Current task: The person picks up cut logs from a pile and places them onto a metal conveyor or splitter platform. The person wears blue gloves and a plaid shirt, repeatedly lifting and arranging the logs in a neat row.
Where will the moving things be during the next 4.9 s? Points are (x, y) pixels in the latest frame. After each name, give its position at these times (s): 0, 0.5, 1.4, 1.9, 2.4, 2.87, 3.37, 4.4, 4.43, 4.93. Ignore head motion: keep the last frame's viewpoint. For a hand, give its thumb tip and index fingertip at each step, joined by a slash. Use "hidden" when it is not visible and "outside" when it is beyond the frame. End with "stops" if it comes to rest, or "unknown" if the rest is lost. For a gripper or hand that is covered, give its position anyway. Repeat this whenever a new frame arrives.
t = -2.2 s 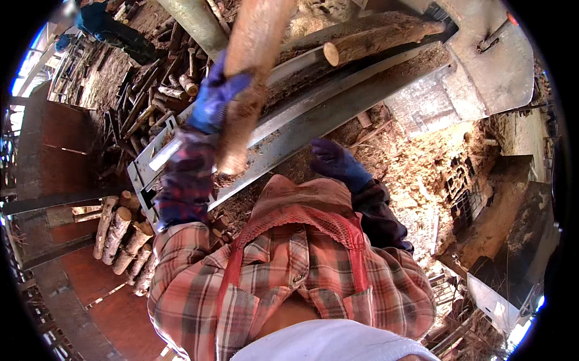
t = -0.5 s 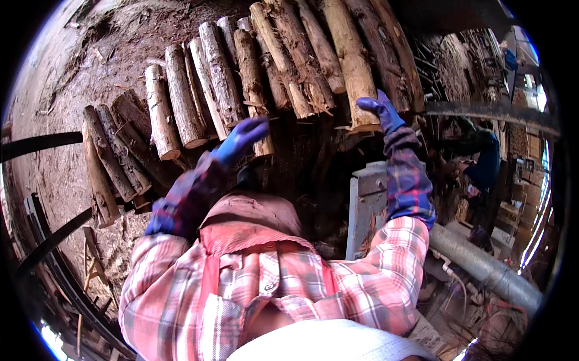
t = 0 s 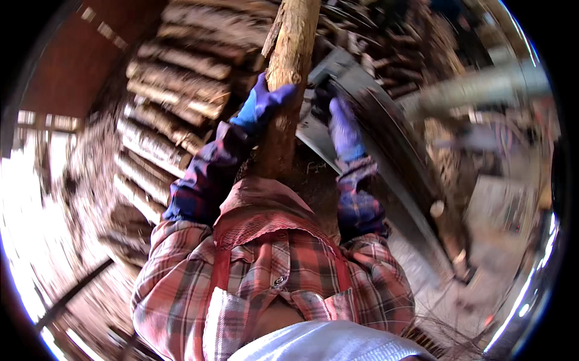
thick tan log with peeling bark: (286, 86) (470, 208) (418, 222) stops
thick reddish rough log: (200, 26) (200, 26) (200, 26) (177, 28) (169, 78) (369, 146) (427, 196) hidden hidden (456, 259)
slim orange-brown log: (218, 4) (218, 4) (218, 4) (218, 4) (218, 4) (218, 4) (207, 8) (191, 14) (193, 20) (230, 52)
left hand: (287, 87)/(281, 71) (405, 182)/(430, 149) (276, 109)/(275, 88) (181, 107)/(186, 101) (183, 67)/(193, 56) (295, 141)/(311, 110) (361, 150)/(394, 140) (152, 113)/(154, 110) (150, 104)/(154, 103) (219, 56)/(228, 42)
right hand: (325, 103)/(319, 87) (448, 192)/(451, 178) (280, 78)/(294, 43) (237, 60)/(246, 25) (229, 138)/(222, 122) (371, 130)/(362, 109) (379, 201)/(395, 202) (211, 24)/(215, 6) (205, 28)/(209, 11) (202, 115)/(214, 95)

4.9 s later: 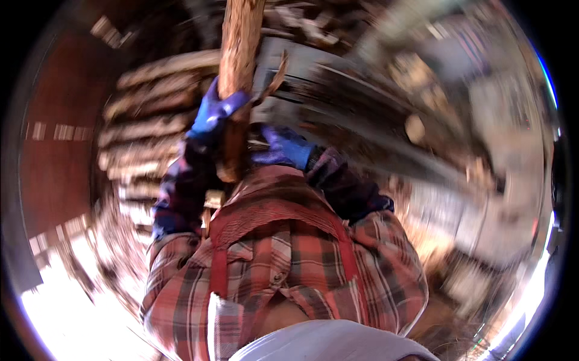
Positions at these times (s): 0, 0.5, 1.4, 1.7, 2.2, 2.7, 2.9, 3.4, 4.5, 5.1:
slim orange-brown log: (237, 81) (373, 105) (417, 128) (428, 135) stops
slim brown log: hidden hidden (176, 58) (189, 91) (484, 153) (405, 170) (389, 157) (387, 56) hidden (440, 149)
slim knotty log: (163, 117) (163, 117) (163, 117) (163, 117) hidden hidden hidden hidden (150, 113) (150, 103)
left hand: (246, 94)/(240, 74) (377, 114)/(383, 96) (188, 162)/(190, 155) (174, 113)/(186, 100) (428, 136)/(441, 118) (403, 177)/(400, 178) (390, 175)/(390, 168) (374, 82)/(386, 52) (188, 178)/(184, 171) (154, 108)/(157, 105)
right hand: (254, 158)/(251, 132) (375, 187)/(385, 175) (222, 62)/(212, 40) (218, 111)/(215, 101) (424, 169)/(452, 169) (378, 189)/(372, 179) (392, 184)/(382, 175) (370, 136)/(377, 122) (183, 121)/(184, 95) (207, 155)/(200, 125)

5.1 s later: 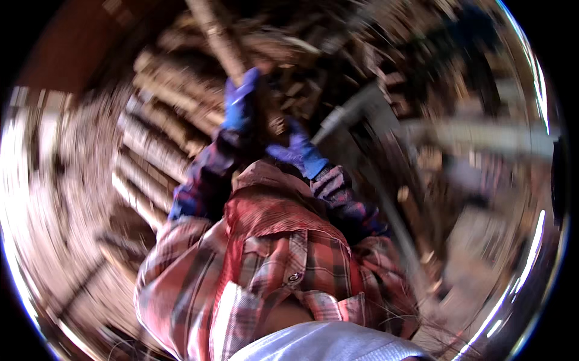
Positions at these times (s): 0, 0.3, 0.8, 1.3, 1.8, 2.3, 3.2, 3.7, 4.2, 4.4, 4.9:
slim knotty log: (233, 61) (436, 175) (409, 239) (467, 237) (422, 205) hidden hidden (437, 264) (437, 264) (437, 264) hidden
thick shaggy-barked log: (195, 84) (195, 84) (195, 84) (195, 84) (195, 84) (195, 84) (221, 122) (373, 168) (422, 141) (378, 136) (415, 142)
left hand: (250, 75)/(250, 73) (359, 165)/(363, 144) (385, 234)/(388, 230) (424, 200)/(438, 181) (401, 189)/(417, 180) (218, 141)/(213, 134) (212, 110)/(207, 95) (386, 178)/(381, 158) (398, 174)/(390, 144) (310, 185)/(297, 170) (306, 187)/(295, 171)
right hand: (267, 147)/(272, 116) (349, 188)/(355, 163) (398, 253)/(396, 244) (429, 211)/(437, 201) (400, 209)/(409, 196) (249, 115)/(253, 87) (255, 139)/(244, 131) (370, 140)/(364, 120) (411, 153)/(421, 131) (386, 166)/(399, 141) (418, 178)/(419, 159)

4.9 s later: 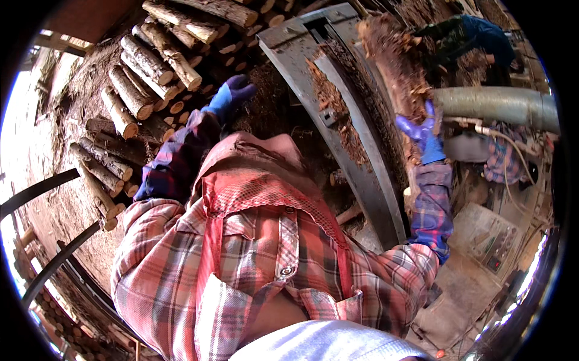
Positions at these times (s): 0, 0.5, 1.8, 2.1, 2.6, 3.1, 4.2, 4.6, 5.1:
thick shaggy-barked log: (400, 72) (393, 126) (410, 196) (410, 196) hidden hidden hidden hidden hidden
yellowish knobby log: (172, 56) (172, 56) (221, 57) (298, 74) (360, 88) (263, 114) (263, 114) (263, 114) hidden
grey-brown barked log: (147, 59) (147, 59) (147, 59) (147, 59) (147, 59) (147, 59) (172, 100) (285, 72) (341, 55)
left hand: (257, 90)/(253, 79) (234, 117)/(224, 106) (214, 56)/(204, 38) (272, 56)/(280, 29) (251, 93)/(254, 91) (225, 118)/(229, 117) (169, 88)/(187, 84) (246, 50)/(259, 33) (251, 91)/(244, 79)
right hand: (405, 118)/(410, 104) (394, 126)/(411, 109) (242, 92)/(239, 80) (318, 89)/(313, 66) (375, 133)/(392, 108) (265, 76)/(267, 45) (214, 113)/(200, 131) (284, 91)/(286, 57) (368, 106)/(385, 75)

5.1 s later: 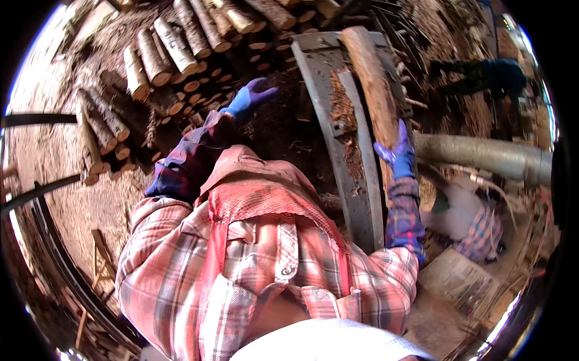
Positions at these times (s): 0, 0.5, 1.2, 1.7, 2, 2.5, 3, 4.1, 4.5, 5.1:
grey-brown barked log: (374, 88) (291, 26) (291, 26) (291, 26) (291, 26) hidden hidden hidden hidden hidden
slim pale yellow log: (233, 14) outside (205, 30) (264, 70) (324, 87) (372, 75) (314, 60) stops
stout smooth tan log: (136, 72) (136, 72) (136, 72) (136, 72) (136, 72) (136, 72) (136, 72) (157, 64) outside (303, 41)
left hand: (277, 96)/(272, 84) (219, 102)/(219, 101) (210, 47)/(217, 53) (251, 84)/(271, 77) (297, 82)/(301, 74) (254, 112)/(253, 111) (190, 97)/(192, 98) (126, 100)/(138, 85) (148, 12)/(179, 10) (308, 97)/(302, 60)
right hand: (378, 146)/(402, 121) (246, 42)/(259, 19) (228, 72)/(237, 65) (275, 96)/(271, 88) (316, 105)/(324, 84) (372, 116)/(396, 100) (367, 77)/(390, 67) (155, 52)/(152, 63) outside (308, 72)/(306, 58)

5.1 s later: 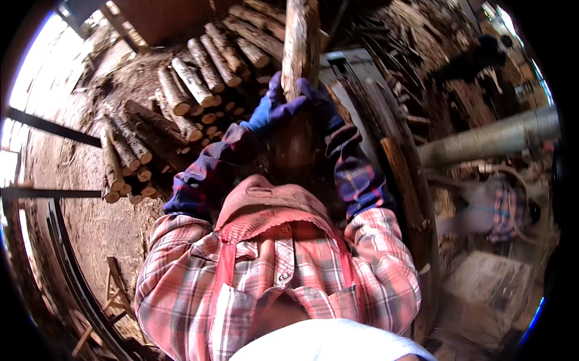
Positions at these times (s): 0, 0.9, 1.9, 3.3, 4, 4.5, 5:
stout smooth tan log: (299, 63) (380, 114) hidden hidden hidden hidden hidden
white debarked log: (192, 81) (192, 81) (189, 74) (356, 81) (381, 119) stops
stout grey barked log: (173, 90) (173, 90) (173, 90) (173, 90) (174, 89) (184, 85) (400, 117)
left hand: (306, 101)/(297, 73) (251, 149)/(239, 142) (184, 139)/(188, 142) (241, 117)/(244, 120) (190, 99)/(176, 107) (191, 123)/(192, 117) (355, 164)/(372, 125)
right hand: (303, 82)/(302, 74) (381, 134)/(402, 112) (210, 82)/(208, 93) (370, 123)/(384, 96) (257, 121)/(270, 103) (197, 88)/(197, 97) (392, 129)/(403, 121)

